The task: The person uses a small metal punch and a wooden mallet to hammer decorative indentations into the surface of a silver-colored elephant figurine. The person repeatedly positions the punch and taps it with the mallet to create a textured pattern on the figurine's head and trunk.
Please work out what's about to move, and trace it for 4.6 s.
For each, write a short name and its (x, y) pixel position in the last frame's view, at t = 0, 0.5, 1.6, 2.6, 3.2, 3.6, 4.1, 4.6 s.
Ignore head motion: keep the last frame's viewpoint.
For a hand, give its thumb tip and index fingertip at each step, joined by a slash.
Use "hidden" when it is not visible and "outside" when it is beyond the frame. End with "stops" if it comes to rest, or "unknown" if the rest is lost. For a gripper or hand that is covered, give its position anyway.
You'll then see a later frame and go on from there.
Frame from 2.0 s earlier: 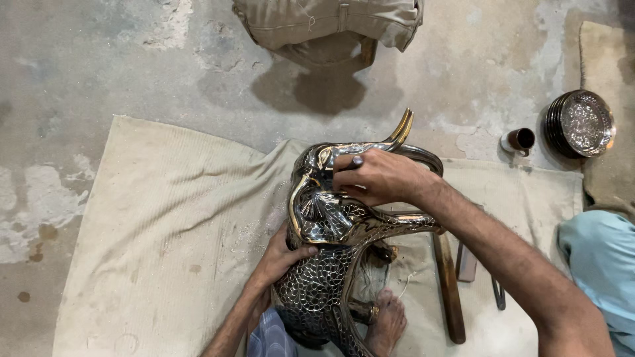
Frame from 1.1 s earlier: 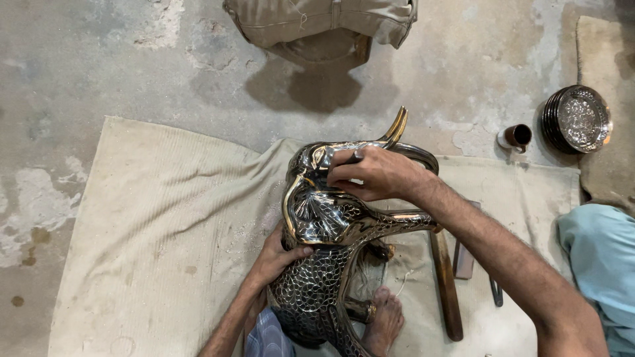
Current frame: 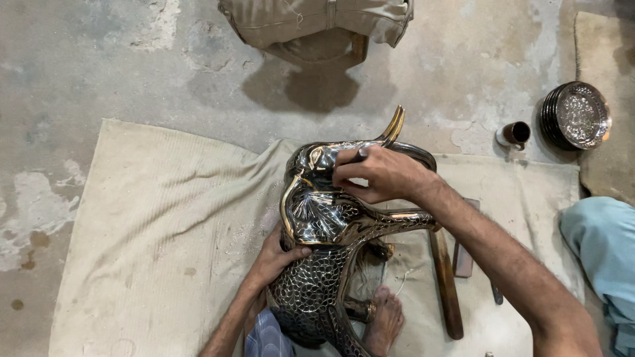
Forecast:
dark silver elephant figurine: (325, 234) (325, 234) (323, 237) (358, 238) stops
slim dark metal punch: (351, 162) (355, 165) hidden (487, 233) (339, 162) (334, 161) (332, 162) (329, 162)
left hand: (311, 253)/(297, 216) (310, 253)/(299, 217) (306, 257)/(296, 222) (364, 264)/(339, 239) (369, 262)/(349, 241) (369, 262)/(346, 237) (310, 243)/(259, 208) (317, 224)/(272, 196)
right hand: (344, 188)/(340, 185) (350, 189)/(346, 187) (365, 342)/(357, 336) (453, 250)/(450, 214) (315, 178)/(308, 176) (309, 181)/(304, 176) stops

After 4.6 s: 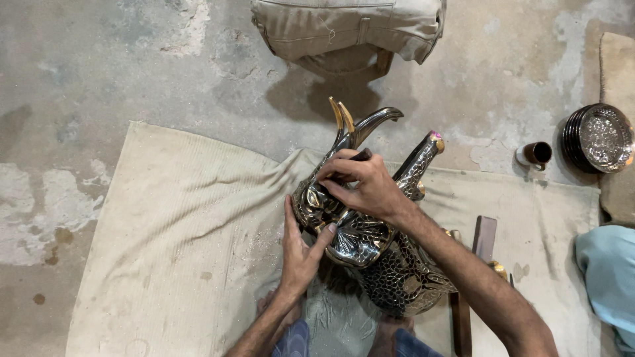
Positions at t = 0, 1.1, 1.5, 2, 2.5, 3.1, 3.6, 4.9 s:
slim dark metal punch: (348, 167) (349, 165) (351, 169) (355, 171) (357, 173) (358, 173) (357, 175) (364, 199)
right hand: (324, 183)/(321, 178) (328, 183)/(325, 181) (330, 184)/(327, 180) (332, 184)/(328, 179) (331, 185)/(329, 179) (332, 186)/(329, 181) (335, 188)/(332, 182) (339, 202)/(337, 195)

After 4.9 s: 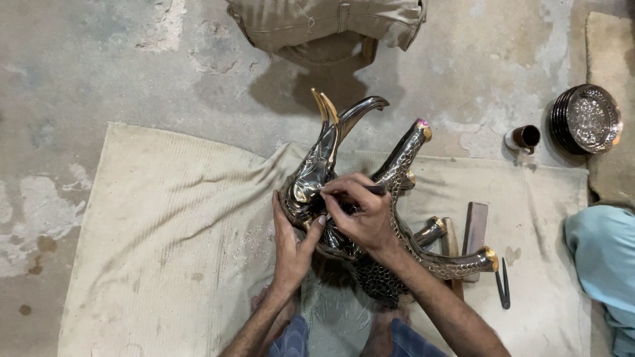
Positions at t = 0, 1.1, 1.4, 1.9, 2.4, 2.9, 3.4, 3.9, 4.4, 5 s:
slim dark metal punch: (353, 191) (353, 197) (352, 198) (350, 200) (351, 201) (377, 185) (388, 175) (330, 158) (324, 157) (321, 157)
left hand: (321, 221)/(276, 193) (321, 219)/(272, 193) (320, 220)/(271, 192) (319, 219)/(270, 193) (320, 221)/(272, 194) (327, 230)/(272, 195) (328, 234)/(278, 179) (325, 228)/(287, 165) stops
right hand: (328, 196)/(326, 189) (326, 203)/(325, 196) (325, 204)/(323, 198) (323, 207)/(322, 201) (323, 207)/(323, 201) (357, 190)/(357, 184) (366, 190)/(361, 185) (327, 188)/(316, 184) (320, 184)/(310, 179) (319, 185)/(309, 181)

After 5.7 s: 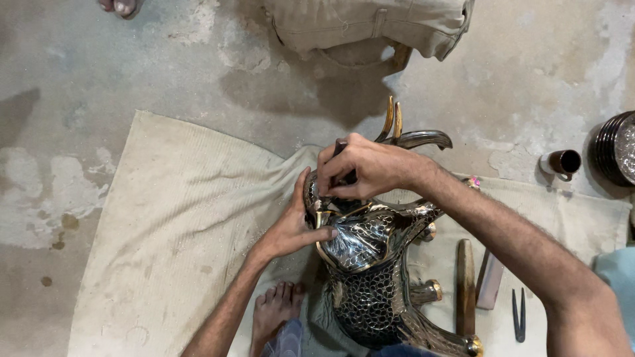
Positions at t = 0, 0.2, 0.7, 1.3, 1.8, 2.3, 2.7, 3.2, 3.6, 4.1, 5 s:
slim dark metal punch: (332, 166) (332, 165) (332, 165) (332, 164) (334, 164) (332, 165) (327, 166) (311, 171) (442, 148) (417, 186) (389, 192)
right hand: (330, 196)/(322, 193) (327, 194)/(318, 190) (328, 194)/(319, 192) (328, 195)/(318, 193) (334, 197)/(324, 194) (338, 197)/(329, 196) (338, 196)/(332, 198) (332, 197)/(333, 198) (405, 158)/(401, 149) (393, 188)/(389, 178) (361, 184)/(364, 174)

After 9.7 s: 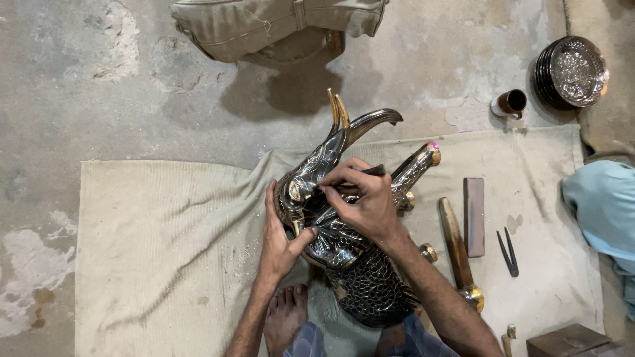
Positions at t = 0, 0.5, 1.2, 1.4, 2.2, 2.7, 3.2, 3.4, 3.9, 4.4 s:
slim dark metal punch: (353, 178) (355, 179) (353, 187) (354, 189) (355, 194) (353, 199) (351, 201) (349, 203) (347, 206) (341, 209)
right hand: (327, 188)/(324, 181) (328, 188)/(324, 183) (328, 194)/(325, 188) (329, 197)/(327, 191) (329, 198)/(326, 193) (326, 204)/(324, 196) (323, 206)/(322, 198) (322, 207)/(321, 200) (321, 211)/(319, 205) (316, 219)/(313, 212)

